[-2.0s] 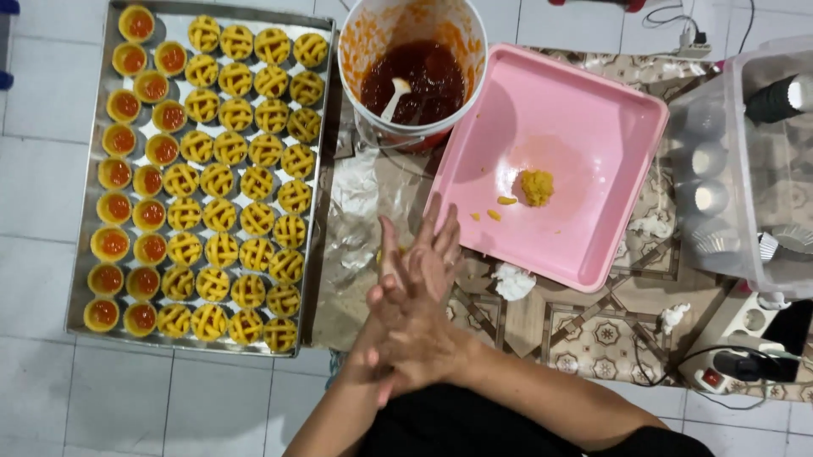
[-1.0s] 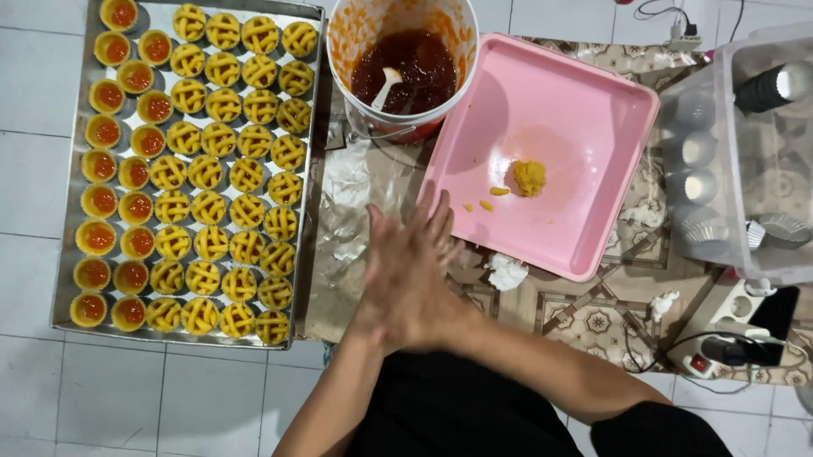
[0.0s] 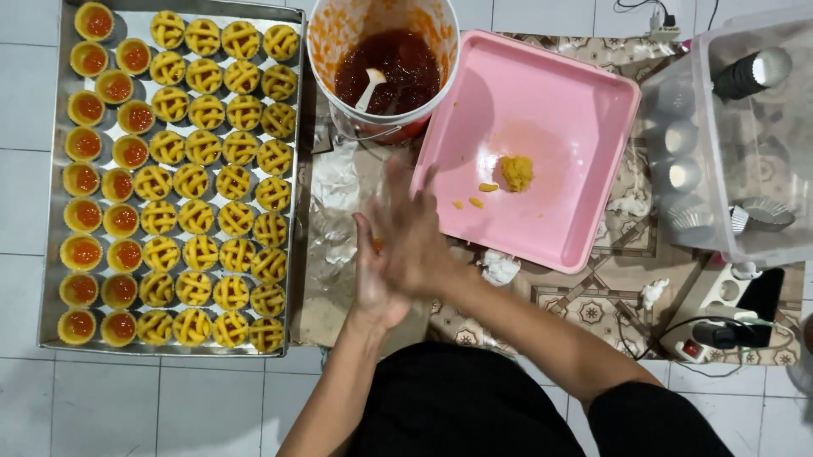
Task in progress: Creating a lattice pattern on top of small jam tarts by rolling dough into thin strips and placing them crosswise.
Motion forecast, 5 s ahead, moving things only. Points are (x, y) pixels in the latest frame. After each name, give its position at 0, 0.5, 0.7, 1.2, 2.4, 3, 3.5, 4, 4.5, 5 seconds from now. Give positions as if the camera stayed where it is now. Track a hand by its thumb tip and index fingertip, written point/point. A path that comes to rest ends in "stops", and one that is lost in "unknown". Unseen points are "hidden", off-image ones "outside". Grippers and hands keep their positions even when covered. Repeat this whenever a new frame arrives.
yellow dough strip: (413, 266) (414, 266) (409, 267) hidden (390, 271) (389, 255) (392, 249) (395, 251) (391, 256) (398, 258)
left hand: (351, 215)/(422, 198) (355, 226)/(421, 218) (353, 226)/(423, 214) (360, 256)/(419, 249) (351, 247)/(355, 251) (375, 257)/(374, 253) (373, 250)/(373, 248) (374, 251)/(371, 248) (377, 260)/(376, 263) (381, 264)/(378, 264)
right hand: (375, 252)/(373, 193) (412, 231)/(402, 169) (433, 230)/(423, 164) (358, 304)/(335, 248) (396, 280)/(395, 275) (399, 258)/(397, 251) (400, 256)/(403, 247) (403, 257)/(405, 247) (397, 255)/(401, 245) (408, 262)/(409, 249)

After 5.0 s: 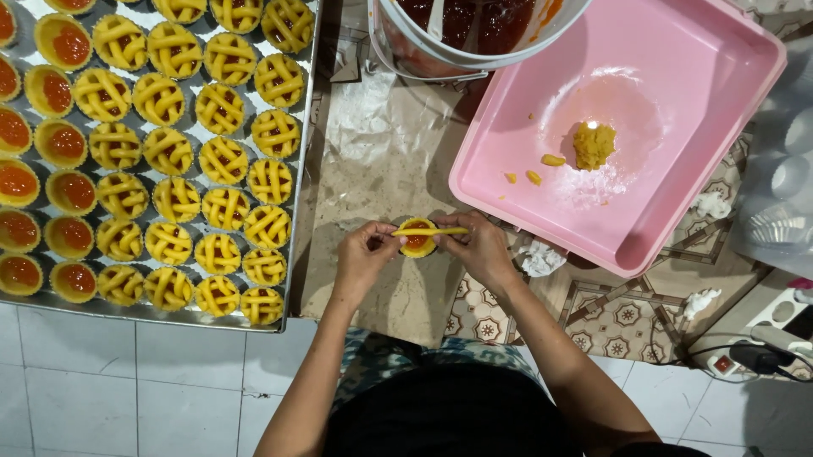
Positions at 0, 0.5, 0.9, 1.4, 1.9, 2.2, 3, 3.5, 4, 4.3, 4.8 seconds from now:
yellow dough strip: (553, 160) (553, 160) (553, 160) (553, 160) (553, 160) (553, 160) (553, 160) (537, 190) (517, 227) (503, 255) hidden
left hand: (403, 238)/(397, 234) (403, 231)/(397, 229) (401, 229)/(398, 230) (398, 230)/(395, 231) (393, 234)/(394, 233) (395, 235)/(394, 233) (404, 218)/(403, 214) (518, 190)/(520, 157) (521, 217)/(567, 191) (493, 234)/(548, 188) (536, 347)/(482, 263)
right hand: (436, 240)/(437, 221) (430, 233)/(432, 219) (436, 227)/(434, 222) (434, 227)/(436, 224) (434, 227)/(435, 225) (440, 225)/(436, 224) (516, 223)/(506, 214) (562, 167)/(556, 159) (542, 175)/(662, 125) (584, 224)/(680, 159) (538, 413)/(606, 349)

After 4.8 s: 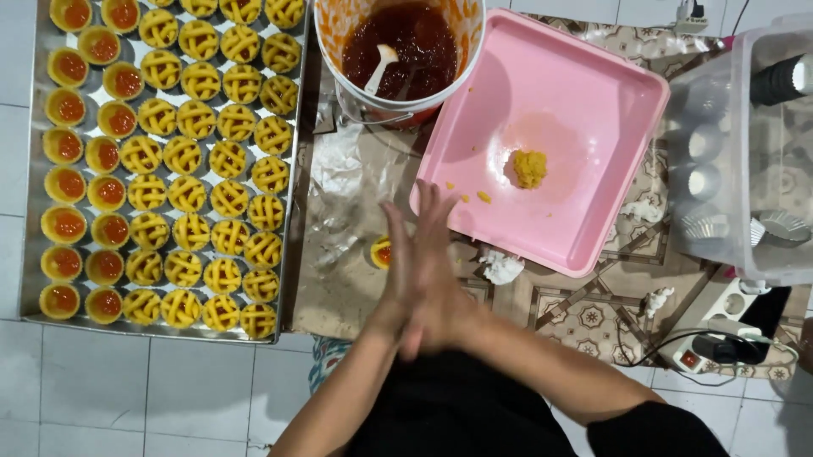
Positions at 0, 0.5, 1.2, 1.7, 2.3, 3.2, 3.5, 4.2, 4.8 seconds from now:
left hand: (433, 257)/(386, 197) (357, 221)/(416, 190) (360, 232)/(423, 206) (353, 243)/(410, 203) (346, 221)/(410, 193) (351, 214)/(424, 199) (351, 232)/(417, 196) (334, 214)/(407, 197) (371, 224)/(391, 203)
right hand: (430, 296)/(449, 218) (376, 340)/(411, 265) (381, 299)/(394, 196) (390, 299)/(393, 244) (357, 342)/(374, 284) (366, 269)/(364, 233) (379, 262)/(411, 175) (386, 263)/(394, 227) (415, 314)/(405, 288)

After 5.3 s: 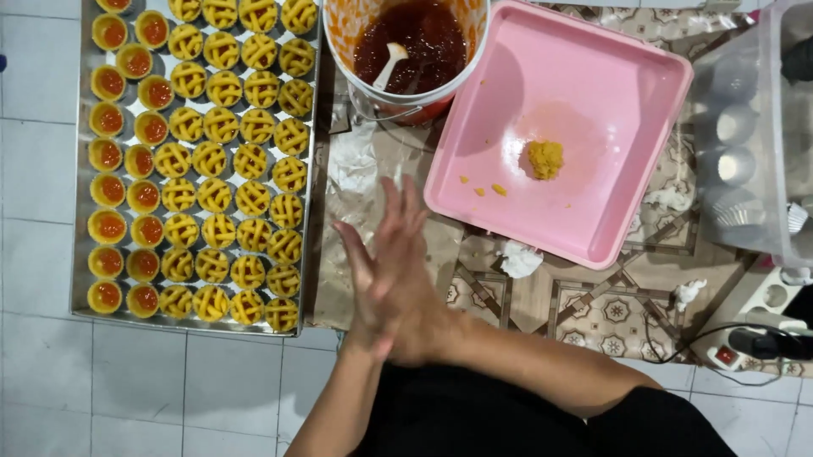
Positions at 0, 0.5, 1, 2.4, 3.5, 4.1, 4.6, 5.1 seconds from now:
yellow dough strip: hidden hidden hidden hidden (345, 276) (373, 272) (373, 270) (353, 255)
left hand: (348, 247)/(396, 185) (349, 227)/(414, 187) (367, 243)/(405, 200) (333, 257)/(396, 261) (323, 230)/(380, 242) (370, 260)/(386, 249) (379, 279)/(388, 239) (326, 223)/(380, 216)
right hand: (394, 229)/(446, 170) (377, 256)/(450, 173) (397, 279)/(442, 179) (324, 293)/(335, 232) (348, 292)/(363, 263) (373, 287)/(381, 275) (423, 258)/(439, 227) (338, 276)/(369, 223)

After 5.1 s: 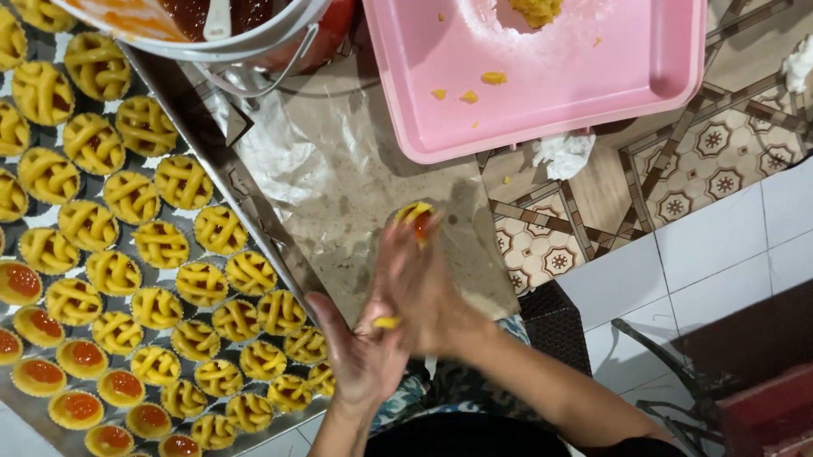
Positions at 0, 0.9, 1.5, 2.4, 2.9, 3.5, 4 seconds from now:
yellow dough strip: (387, 322) (381, 299) (391, 283) hidden hidden (385, 275) hidden
left hand: (322, 301)/(388, 239) (323, 258)/(402, 266) (377, 274)/(394, 216) (332, 273)/(384, 290) (310, 260)/(386, 202) (385, 307)/(345, 244) (353, 256)/(404, 246)
right hand: (386, 358)/(379, 264) (403, 314)/(398, 220) (421, 296)/(420, 279) (396, 261)/(408, 173) (369, 334)/(372, 243) (375, 309)/(386, 218) (346, 271)/(353, 219)

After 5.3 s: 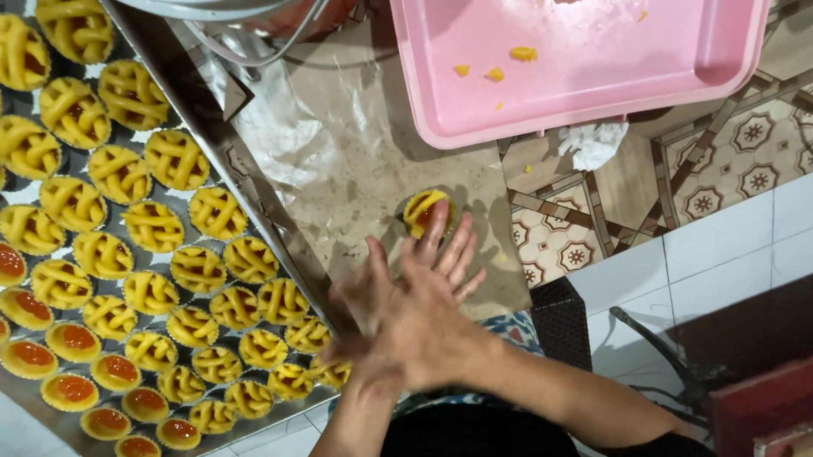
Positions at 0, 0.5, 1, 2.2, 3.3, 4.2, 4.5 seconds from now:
yellow dough strip: hidden (432, 285) hidden (431, 276) (446, 222) (457, 211) (457, 210)
left hand: (367, 267)/(426, 209) (365, 238)/(449, 216) (382, 255)/(429, 232) (337, 251)/(414, 192) (432, 223)/(434, 209) (438, 208)/(436, 197) (442, 206)/(439, 195)
right hand: (363, 392)/(321, 342) (498, 261)/(495, 163) (395, 304)/(380, 225) (466, 273)/(479, 203) (467, 236)/(468, 223) (471, 221)/(476, 207) (471, 222)/(475, 208)

